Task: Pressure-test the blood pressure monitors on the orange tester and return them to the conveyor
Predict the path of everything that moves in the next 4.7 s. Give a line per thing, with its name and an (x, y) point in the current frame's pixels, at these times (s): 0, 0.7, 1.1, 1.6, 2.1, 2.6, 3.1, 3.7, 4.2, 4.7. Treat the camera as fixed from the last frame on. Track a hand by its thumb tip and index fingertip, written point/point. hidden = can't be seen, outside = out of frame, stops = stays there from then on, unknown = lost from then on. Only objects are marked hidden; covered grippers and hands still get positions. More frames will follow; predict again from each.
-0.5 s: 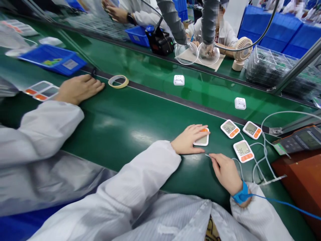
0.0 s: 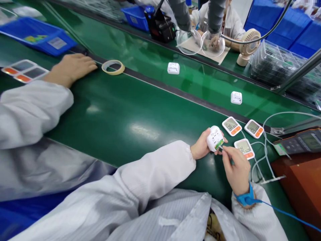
white and orange blood pressure monitor: (215, 139) (218, 149) (218, 149) (218, 149) (218, 149) (218, 149) (218, 144) (225, 144) stops
thin grey air tube: (222, 149) (226, 158) (227, 158) (228, 158) (228, 158) (227, 159) hidden hidden hidden hidden
left hand: (210, 128)/(224, 135) (220, 142)/(223, 151) (220, 143)/(224, 151) (220, 144)/(224, 151) (220, 144)/(226, 150) (219, 146)/(224, 150) (221, 151)/(226, 136) (227, 148)/(226, 134) (225, 154)/(229, 134) (226, 154)/(229, 134)
right hand: (225, 153)/(221, 149) (222, 155)/(220, 157) (223, 155)/(222, 156) (223, 154)/(221, 156) (223, 155)/(222, 157) (222, 155)/(220, 157) (222, 154)/(220, 154) (225, 151)/(233, 138) stops

